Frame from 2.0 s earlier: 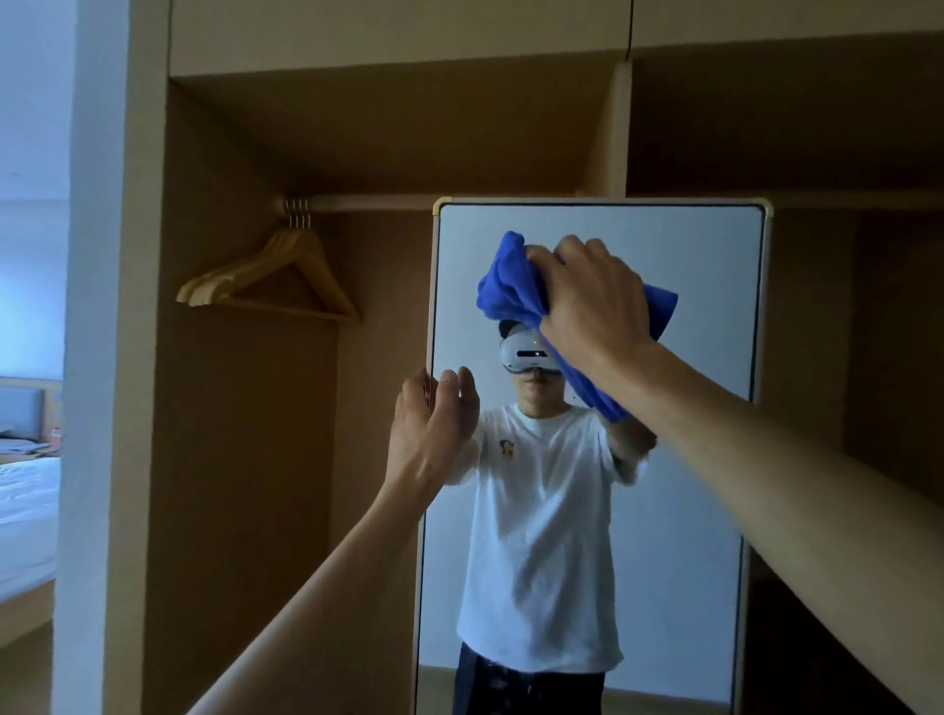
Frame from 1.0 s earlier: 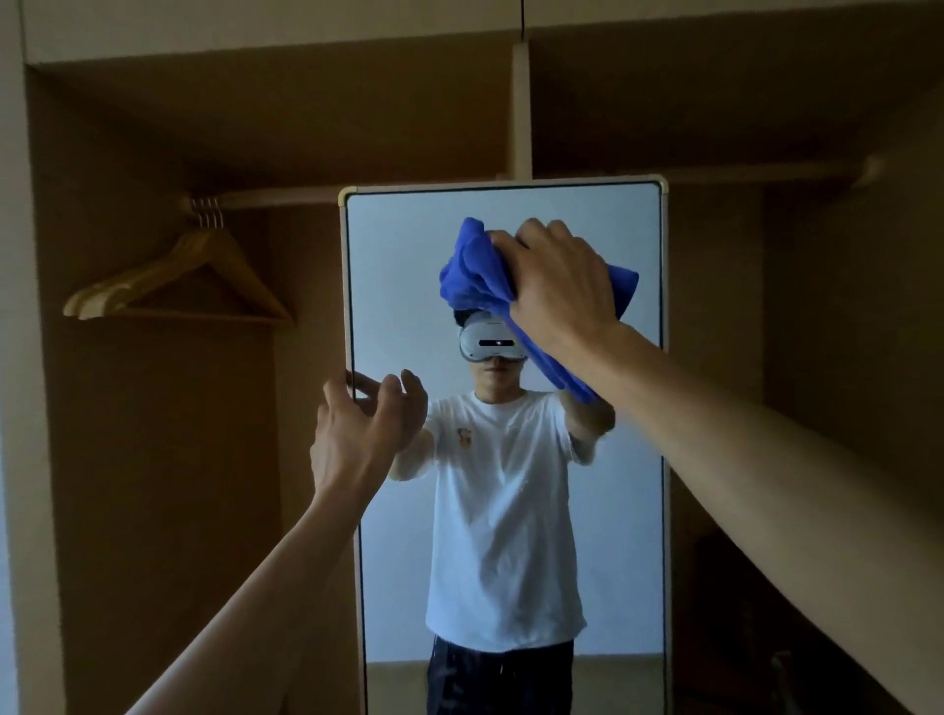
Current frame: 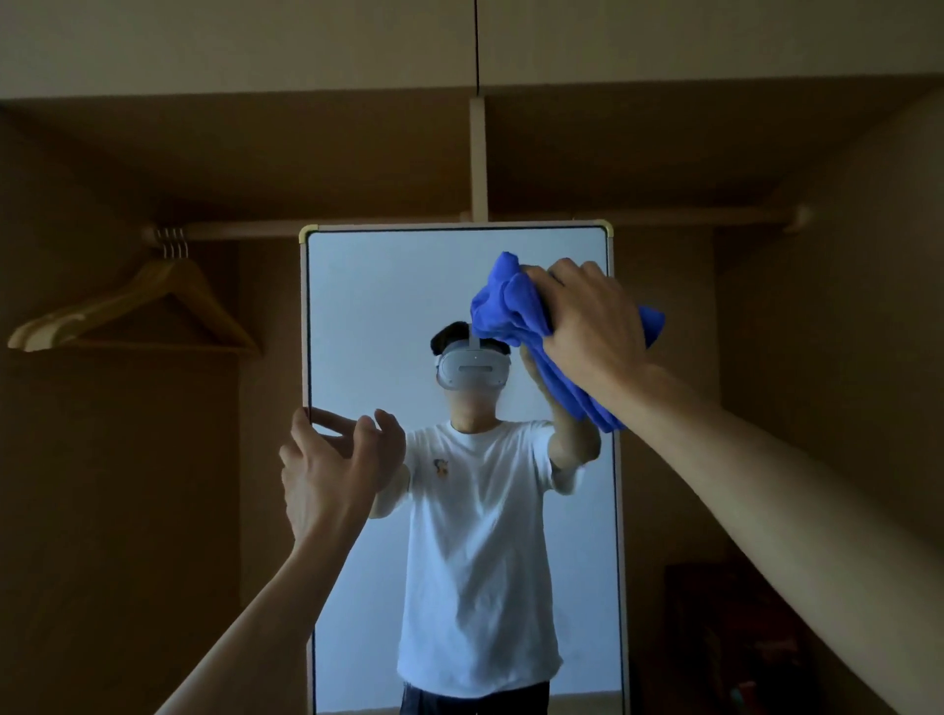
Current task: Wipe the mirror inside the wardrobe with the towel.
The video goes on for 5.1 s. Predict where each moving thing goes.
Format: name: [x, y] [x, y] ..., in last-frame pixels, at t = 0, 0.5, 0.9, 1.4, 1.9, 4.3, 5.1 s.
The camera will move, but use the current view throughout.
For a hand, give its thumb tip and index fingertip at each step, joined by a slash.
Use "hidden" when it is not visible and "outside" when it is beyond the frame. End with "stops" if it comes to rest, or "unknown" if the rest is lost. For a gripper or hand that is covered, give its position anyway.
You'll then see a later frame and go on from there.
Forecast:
blue towel: [549, 327] [544, 417] [594, 354] [589, 408] [585, 382] [592, 412] [433, 422]
left hand: [365, 418]/[304, 406] [373, 424]/[302, 411] [370, 427]/[301, 410] [364, 419]/[298, 404] [361, 401]/[299, 388] [306, 427]/[295, 399] [325, 474]/[297, 427]
right hand: [542, 309]/[531, 286] [538, 412]/[518, 386] [590, 335]/[589, 321] [589, 378]/[600, 355] [600, 351]/[620, 330] [599, 382]/[622, 383] [425, 413]/[431, 378]

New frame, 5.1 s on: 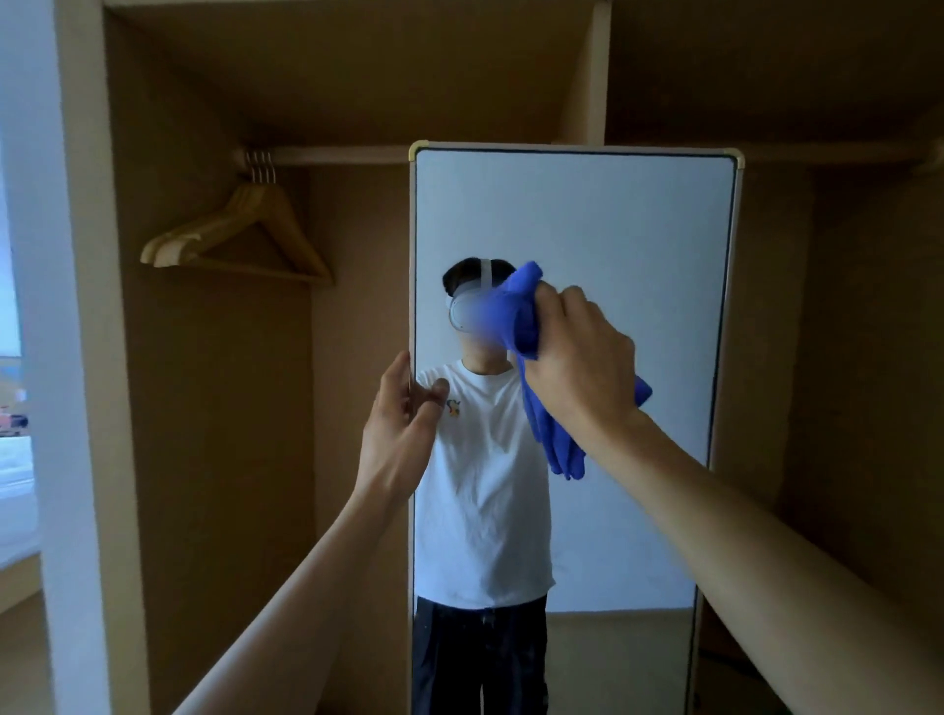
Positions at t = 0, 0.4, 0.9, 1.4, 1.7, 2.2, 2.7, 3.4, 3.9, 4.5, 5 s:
blue towel: [543, 354] [474, 339] [469, 451] [478, 384] [484, 384] [497, 440] [535, 380] [562, 403] [589, 419] [637, 378] [637, 459]
left hand: [438, 395]/[408, 351] [394, 375]/[427, 381] [371, 378]/[430, 392] [390, 394]/[432, 403] [408, 410]/[430, 430] [413, 415]/[431, 423] [439, 422]/[419, 403] [471, 418]/[411, 396] [473, 429]/[410, 399] [477, 430]/[411, 400] [479, 438]/[412, 408]
right hand: [535, 344]/[543, 310] [470, 348]/[445, 312] [452, 459]/[429, 422] [475, 392]/[453, 355] [484, 393]/[467, 360] [485, 443]/[465, 407] [536, 384]/[520, 357] [559, 410]/[543, 378] [590, 419]/[573, 398] [636, 388]/[618, 353] [635, 456]/[614, 430]

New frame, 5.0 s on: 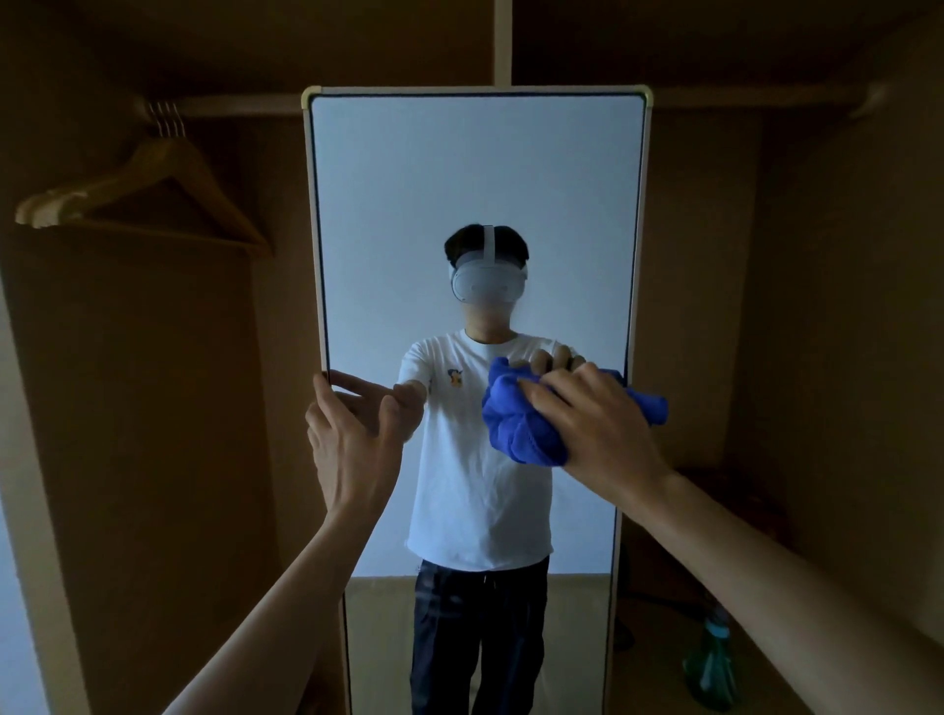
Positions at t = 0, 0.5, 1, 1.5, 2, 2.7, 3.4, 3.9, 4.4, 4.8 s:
blue towel: [549, 413] [606, 312] [600, 410] [605, 344] [559, 350] [343, 376] [468, 369] [512, 374] [559, 379] [436, 400]
left hand: [390, 399]/[321, 370] [388, 398]/[322, 371] [385, 399]/[318, 373] [383, 394]/[320, 369] [364, 391]/[323, 367] [293, 387]/[340, 386] [327, 400]/[316, 369] [331, 408]/[317, 385] [325, 431]/[318, 400] [317, 440]/[322, 408]
right hand: [547, 411]/[527, 385] [611, 310]/[602, 277] [600, 407]/[610, 378] [614, 328]/[647, 299] [560, 338]/[594, 305] [353, 348]/[379, 323] [461, 354]/[487, 331] unknown

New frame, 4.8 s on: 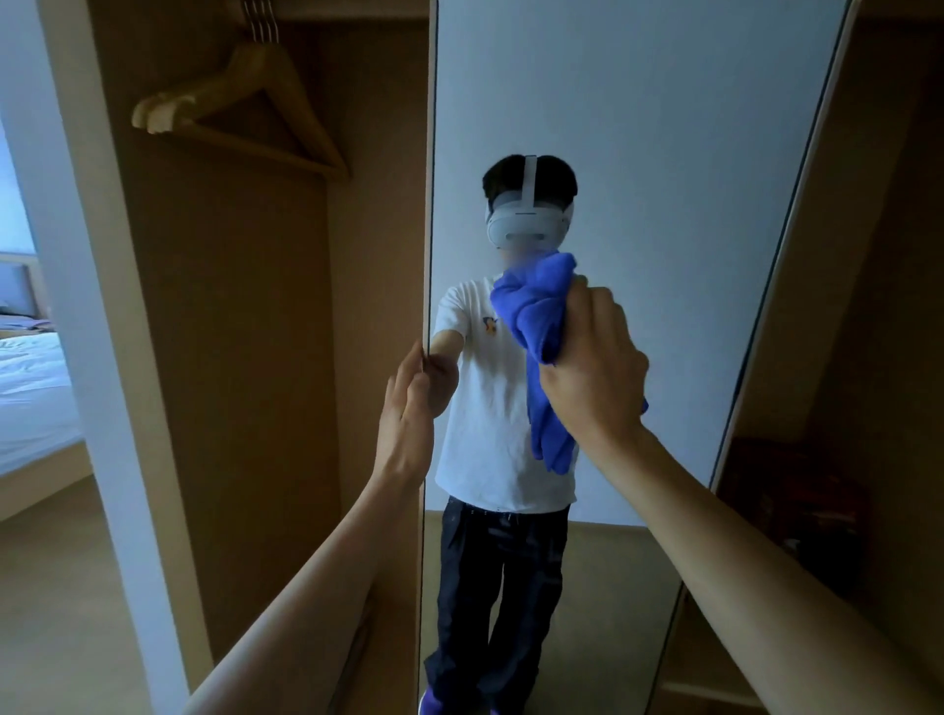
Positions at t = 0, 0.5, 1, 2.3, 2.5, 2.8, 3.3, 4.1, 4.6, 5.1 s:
blue towel: [543, 342] [474, 362] [469, 483] [490, 447] [519, 375] [535, 380] [536, 461] [578, 472] [610, 397] [624, 421]
left hand: [420, 371]/[420, 340] [385, 370]/[435, 371] [395, 371]/[435, 369] [399, 399]/[433, 393] [409, 401]/[441, 396] [422, 412]/[444, 414] [435, 420]/[440, 416] [459, 431]/[420, 406] [484, 435]/[419, 405] [490, 438]/[419, 406]
right hand: [550, 349]/[566, 291] [481, 377]/[455, 334] [457, 500]/[441, 452] [475, 459]/[456, 413] [515, 382]/[498, 342] [527, 382]/[516, 355] [523, 472]/[504, 433] [569, 477]/[551, 444] [606, 403]/[595, 374] [617, 414]/[606, 394]

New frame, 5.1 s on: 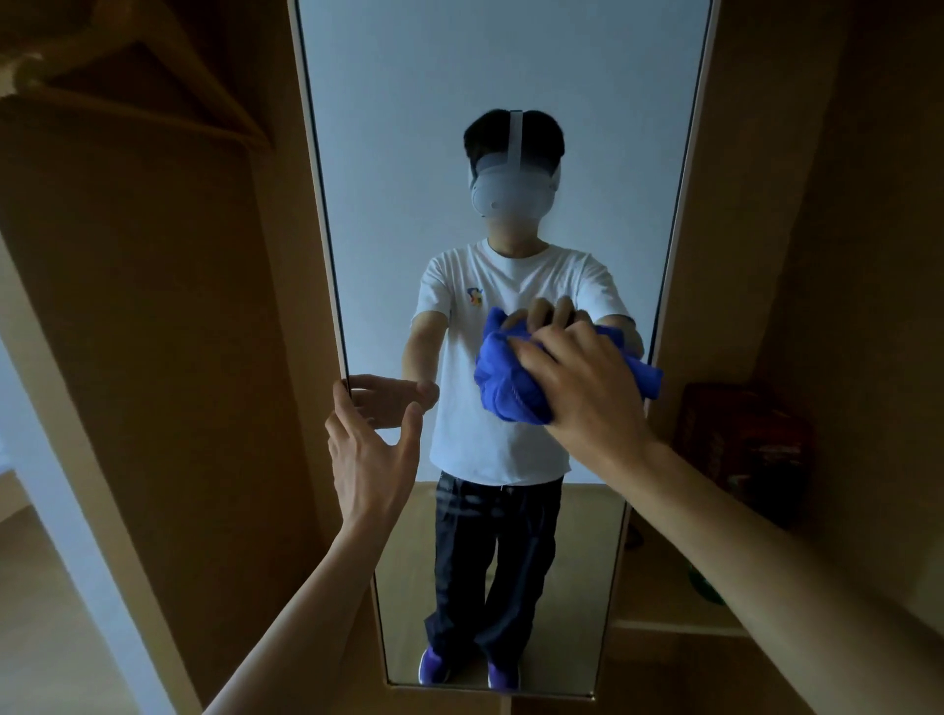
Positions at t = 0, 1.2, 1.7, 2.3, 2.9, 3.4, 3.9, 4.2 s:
blue towel: [543, 373] [584, 452] [631, 324] [615, 401] [582, 390] [438, 395] [354, 404] [390, 405]
left hand: [414, 403]/[338, 377] [412, 412]/[341, 381] [412, 412]/[341, 383] [401, 407]/[339, 378] [396, 409]/[344, 384] [345, 404]/[348, 379] [337, 406]/[359, 400] [353, 409]/[351, 386]
right hand: [534, 366]/[524, 347] [579, 456]/[565, 426] [641, 326]/[634, 286] [626, 397]/[638, 394] [589, 381]/[609, 380] [437, 393]/[469, 348] [355, 397]/[377, 363] [387, 408]/[412, 358]

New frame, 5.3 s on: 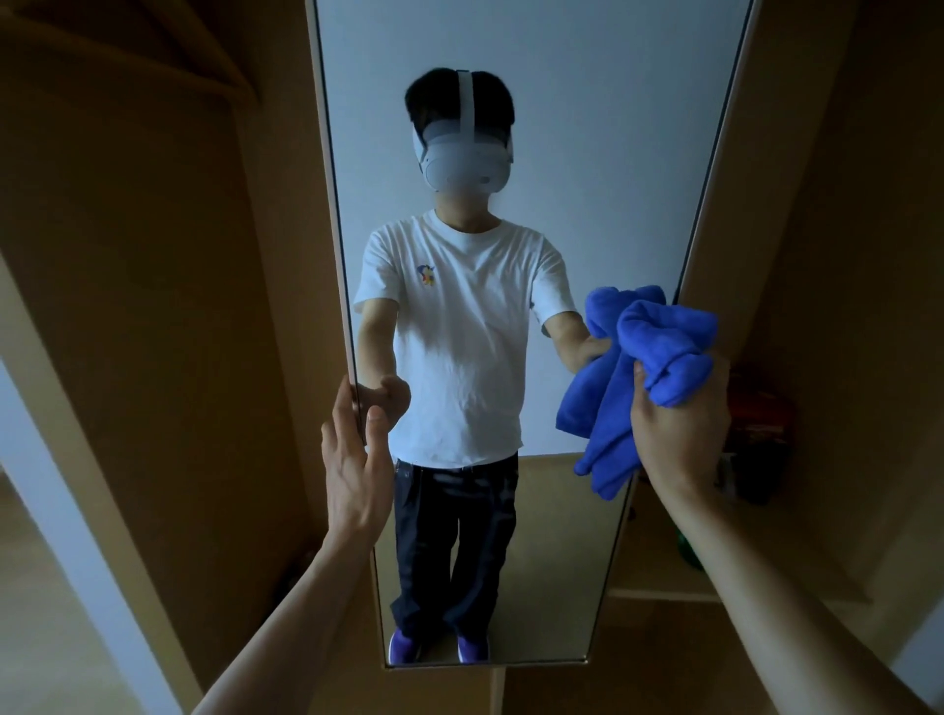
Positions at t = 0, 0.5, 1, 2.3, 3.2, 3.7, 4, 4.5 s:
blue towel: [637, 376] [507, 382] [405, 405] [415, 411] [450, 441] [481, 472] [489, 493] [496, 418]
right hand: [642, 371]/[674, 357] [509, 383]/[524, 375] [419, 409]/[414, 375] [410, 416]/[397, 379] [446, 448]/[428, 416] [475, 485]/[454, 442] [483, 520]/[456, 475] [491, 422]/[476, 384]

